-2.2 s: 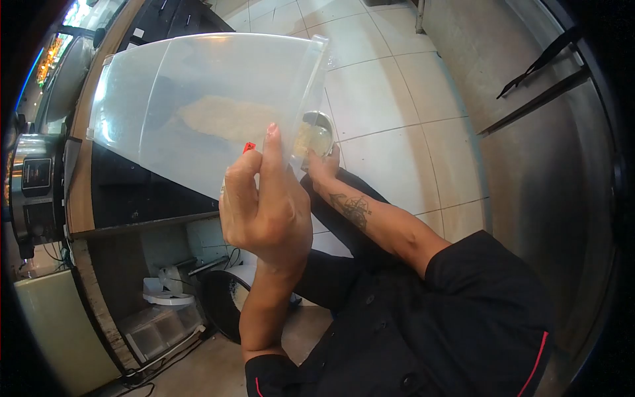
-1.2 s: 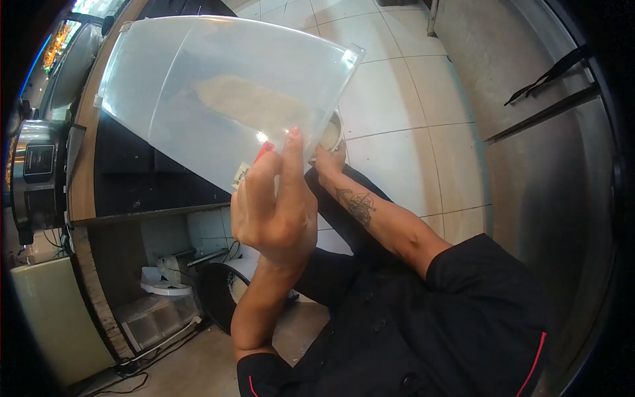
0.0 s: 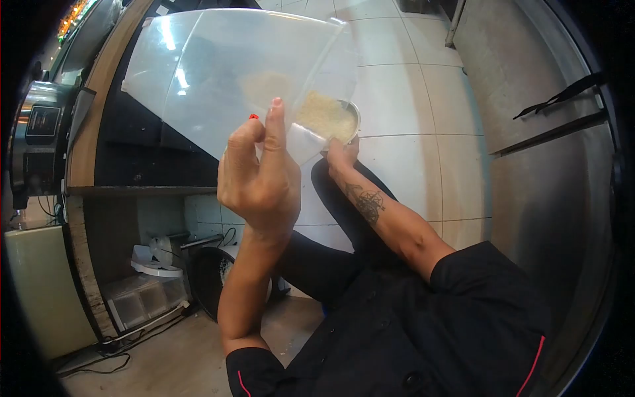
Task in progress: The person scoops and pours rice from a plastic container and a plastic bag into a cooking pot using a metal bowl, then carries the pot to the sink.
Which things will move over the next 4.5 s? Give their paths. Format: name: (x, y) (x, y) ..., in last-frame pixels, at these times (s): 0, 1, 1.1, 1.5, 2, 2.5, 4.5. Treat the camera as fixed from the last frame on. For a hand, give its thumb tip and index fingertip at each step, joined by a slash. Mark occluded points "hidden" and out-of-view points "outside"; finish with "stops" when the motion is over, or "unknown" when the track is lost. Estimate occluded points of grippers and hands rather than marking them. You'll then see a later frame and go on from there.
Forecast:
clear plastic rice container: (243, 77) (243, 58) (234, 53) (238, 60) (241, 57) (232, 48) (316, 136)
small metal bowl: (334, 123) (328, 124) (328, 124) (327, 125) (333, 121) (342, 123) (233, 256)
left hand: (265, 133)/(274, 101) (260, 131)/(283, 90) (235, 116)/(250, 77) (252, 135)/(271, 91) (200, 84)/(209, 55) (182, 59)/(187, 31) (316, 158)/(291, 166)
right hand: (333, 140)/(348, 130) (330, 139)/(343, 126) (331, 139)/(344, 126) (330, 140)/(342, 127) (338, 134)/(344, 126) (347, 135)/(352, 126) (242, 245)/(238, 237)

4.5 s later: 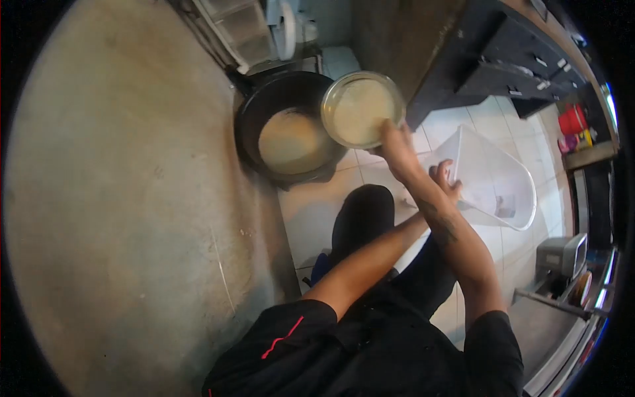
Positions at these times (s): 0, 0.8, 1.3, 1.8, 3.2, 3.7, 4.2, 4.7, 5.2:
clear plastic rice container: (478, 182) (433, 96) (458, 109) (449, 116) hidden outside (288, 23) (295, 33) (283, 20)
small metal bowl: (363, 109) (274, 60) (318, 28) (519, 86) (609, 145) (527, 20) outside outside outside
left hand: (458, 183)/(448, 160) (422, 119)/(404, 99) (417, 113)/(410, 101) (400, 63)/(405, 60) outside outside (170, 89)/(190, 103) (180, 113)/(198, 125) (169, 104)/(193, 120)
right hand: (385, 121)/(383, 113) (292, 70)/(285, 47) (331, 36)/(324, 40) (527, 103)/(519, 102) unknown

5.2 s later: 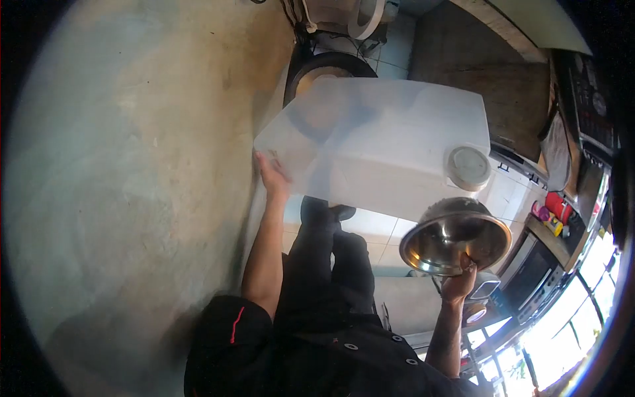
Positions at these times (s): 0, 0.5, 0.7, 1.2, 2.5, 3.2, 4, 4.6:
clear plastic rice container: (375, 144) (407, 199) (412, 217) (410, 250) (412, 58) (425, 31) stops
small metal bowl: (455, 239) (443, 269) (446, 274) (444, 313) (448, 235) (439, 211) (440, 211) (440, 202)
left hand: (255, 154)/(265, 148) (377, 192)/(351, 203) (431, 210)/(394, 220) (443, 274)/(425, 265) (434, 13)/(431, 16) (427, 81)/(436, 72) (435, 35)/(433, 16) outside
right hand: (459, 262)/(458, 250) (429, 275)/(428, 268) (428, 278)/(428, 272) (428, 311)/(427, 307) (427, 252)/(426, 250) (426, 231)/(421, 225) (433, 226)/(424, 216) (431, 219)/(422, 210)

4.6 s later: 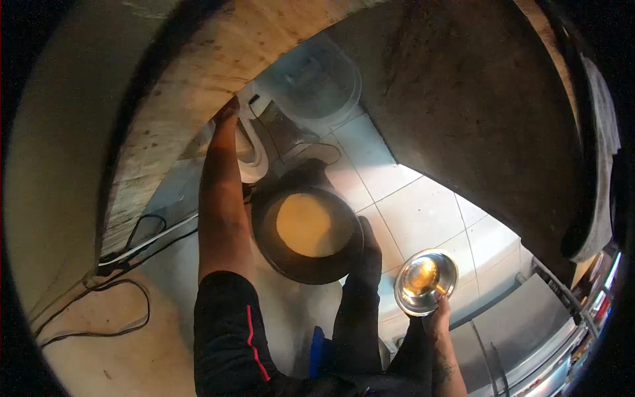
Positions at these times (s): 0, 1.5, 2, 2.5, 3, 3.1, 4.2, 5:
small metal bowl: (426, 282) (472, 308) (556, 191) (574, 100) (565, 109) (565, 109) (565, 109) hidden
left hand: (224, 80)/(209, 76) outside outside unknown
right hand: (439, 292)/(429, 283) (494, 332)/(482, 323) (603, 261)/(580, 236) unknown

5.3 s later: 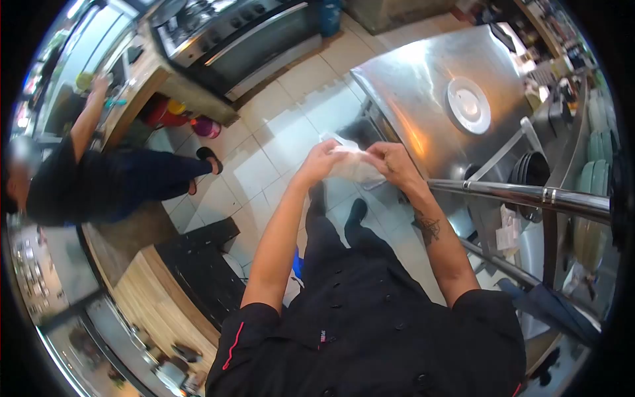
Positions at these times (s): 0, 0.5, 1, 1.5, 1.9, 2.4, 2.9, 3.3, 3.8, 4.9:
white plastic bag of rice: (352, 162) (362, 140) (374, 144) (366, 140) (365, 137) (362, 135) (339, 140) (321, 166) (308, 307) outside
left hand: (347, 154)/(346, 151) (354, 122)/(358, 127) (357, 123)/(361, 130) (356, 132)/(353, 133) (358, 120)/(357, 131) (342, 112)/(350, 124) (340, 118)/(340, 131) (294, 172)/(289, 172) (294, 327)/(299, 320) outside
right hand: (366, 157)/(370, 153) (379, 138)/(376, 138) (399, 152)/(396, 149) (383, 142)/(378, 143) (381, 146)/(376, 159) (386, 149)/(384, 151) (349, 153)/(357, 152) (353, 143)/(352, 142) (313, 279)/(308, 279) outside

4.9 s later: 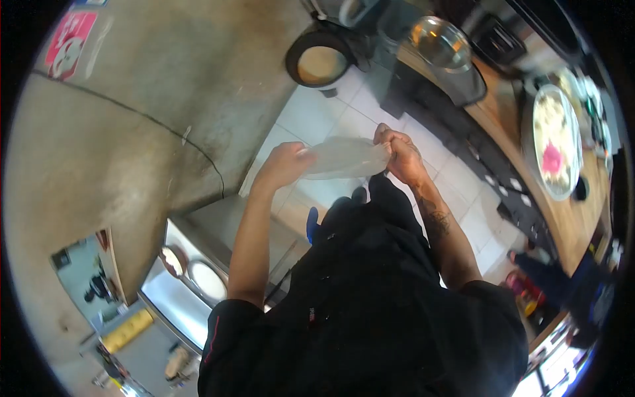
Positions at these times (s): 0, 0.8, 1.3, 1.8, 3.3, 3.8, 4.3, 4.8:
white plastic bag of rice: (344, 159) (287, 95) (274, 64) (321, 40) (514, 47) (514, 49) (509, 56) (504, 49)
left hand: (315, 156)/(304, 159) (261, 91)/(254, 91) (248, 62)/(247, 34) (300, 91)/(331, 56) unknown
right hand: (388, 148)/(389, 153) (334, 101)/(330, 102) (327, 76)/(318, 76) (351, 74)/(338, 66) (542, 129)/(543, 125) (546, 118)/(547, 116) (551, 107)/(550, 103) (549, 81)/(546, 79)

